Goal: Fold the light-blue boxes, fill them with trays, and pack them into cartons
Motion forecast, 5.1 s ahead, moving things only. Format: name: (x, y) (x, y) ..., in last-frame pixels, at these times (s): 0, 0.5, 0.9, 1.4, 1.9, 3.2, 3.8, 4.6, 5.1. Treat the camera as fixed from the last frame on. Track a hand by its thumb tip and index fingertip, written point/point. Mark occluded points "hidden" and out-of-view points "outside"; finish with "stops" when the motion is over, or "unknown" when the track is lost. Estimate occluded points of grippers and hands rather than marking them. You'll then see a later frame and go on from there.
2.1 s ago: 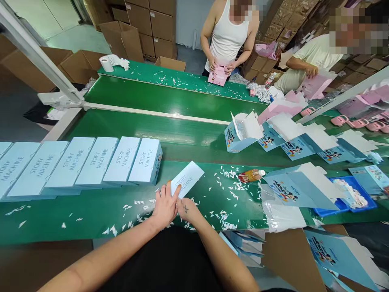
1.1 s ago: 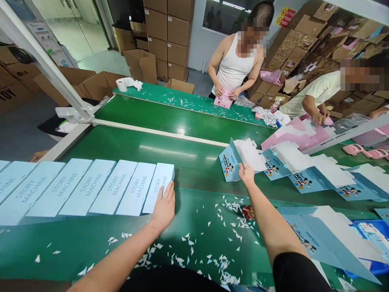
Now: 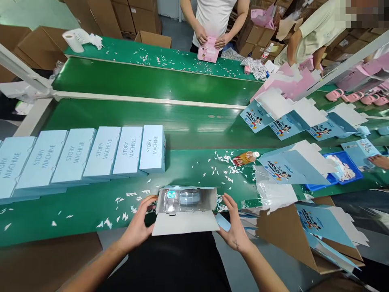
light-blue Story Machine box: (186, 208) (186, 203) (188, 200) (190, 205) (192, 203) (194, 209) (194, 205) (191, 204) (191, 203)
left hand: (159, 219)/(157, 198) (169, 216)/(173, 213) (172, 197)/(162, 189) (159, 204)/(175, 197) (175, 214)/(177, 195) (176, 208)/(182, 190) (172, 213)/(186, 202) (169, 212)/(183, 208) (168, 212)/(182, 206)
right hand: (215, 224)/(222, 200) (203, 216)/(201, 215) (203, 197)/(215, 188) (216, 203)/(207, 201) (207, 213)/(200, 211) (206, 182)/(197, 172) (205, 222)/(199, 203) (206, 212)/(196, 205) (207, 209)/(196, 203)

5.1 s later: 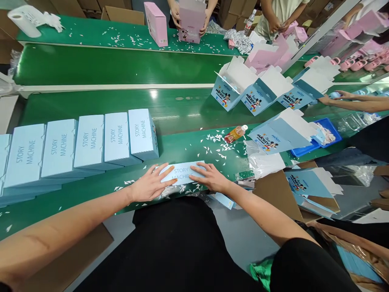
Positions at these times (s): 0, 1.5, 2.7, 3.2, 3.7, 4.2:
light-blue Story Machine box: (183, 174) (183, 164) stops
left hand: (164, 189)/(177, 181) (176, 180)/(172, 165) (170, 184)/(173, 166) stops
right hand: (201, 181)/(190, 177) (192, 165)/(190, 176) (177, 182)/(176, 193) (174, 181)/(173, 195) stops

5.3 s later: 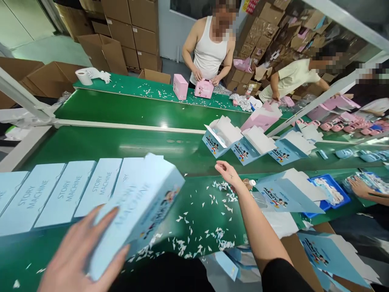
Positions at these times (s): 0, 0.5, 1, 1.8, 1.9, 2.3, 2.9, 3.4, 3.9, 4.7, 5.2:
light-blue Story Machine box: (221, 137) (218, 136) (208, 171) (197, 246) (196, 246) (196, 244) (197, 234) stops
right hand: (216, 166)/(216, 163) (219, 140)/(218, 139) (225, 174)/(219, 173) (224, 264)/(230, 233) (221, 264)/(220, 234) (220, 273)/(210, 249) (213, 239)/(215, 233) (224, 228)/(217, 227) (213, 245)/(208, 234) (209, 223)/(200, 219) (213, 253)/(206, 234)

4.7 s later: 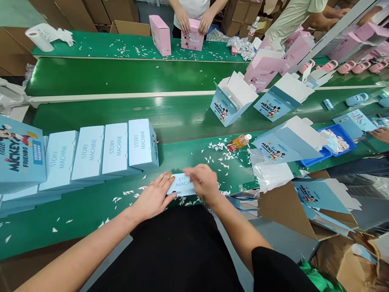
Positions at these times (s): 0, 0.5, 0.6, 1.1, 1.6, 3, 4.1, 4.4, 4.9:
light-blue Story Machine box: (185, 184) (187, 182) (187, 182) (189, 183) (188, 182) (182, 178) (180, 177) (178, 175) (174, 175)
left hand: (175, 194)/(176, 178) (172, 195)/(181, 182) (172, 195)/(182, 183) (170, 196)/(181, 184) (170, 196)/(182, 184) (174, 198)/(171, 184) (171, 200)/(171, 180) (171, 199)/(168, 179) (164, 196)/(166, 179)
right hand: (192, 172)/(183, 170) (199, 196)/(192, 183) (202, 194)/(193, 188) (211, 181)/(204, 179) (203, 192)/(199, 188) (201, 178)/(195, 184) (184, 179)/(188, 178) (182, 179)/(183, 173) (165, 193)/(168, 202)

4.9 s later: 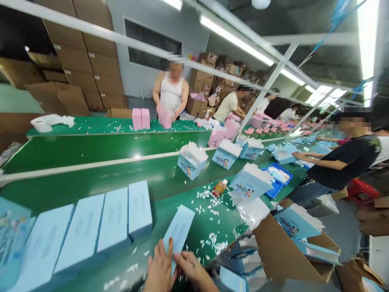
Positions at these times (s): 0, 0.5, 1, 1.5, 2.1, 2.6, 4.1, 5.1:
light-blue Story Machine box: (178, 231) (177, 231) (179, 234) (176, 231) (32, 233) (31, 224) stops
light-blue Story Machine box: (192, 161) (192, 161) (192, 161) (183, 162) (189, 172) (187, 236) (162, 266) (158, 261)
left hand: (169, 262)/(170, 239) (169, 257)/(170, 237) (175, 264)/(172, 239) (155, 271)/(154, 233) (36, 240)/outside (138, 291)/(139, 260) outside (145, 275)/(143, 260)
right hand: (176, 251)/(177, 268) (174, 249)/(177, 270) (174, 224)/(175, 234) (185, 172)/(186, 164) (202, 177)/(200, 177) (214, 256)/(206, 252) (201, 291)/(179, 272) (192, 253)/(189, 244)

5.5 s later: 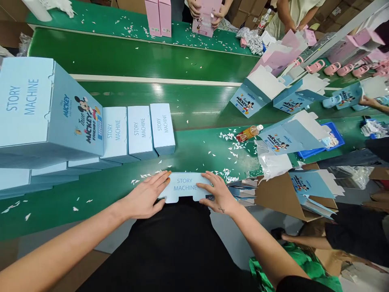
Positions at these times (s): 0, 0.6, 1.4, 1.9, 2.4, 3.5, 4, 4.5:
left hand: (164, 200)/(173, 182) (169, 194)/(174, 181) (169, 197)/(179, 185) (170, 197)/(179, 185) (169, 197)/(179, 185) (167, 196)/(180, 187) (172, 195)/(183, 184) (173, 194)/(183, 183)
right hand: (201, 198)/(198, 184) (173, 195)/(170, 192) (223, 160)/(224, 159) (201, 195)/(194, 188) (201, 197)/(193, 187) (203, 193)/(192, 186) (203, 193)/(191, 186) (205, 195)/(192, 186)

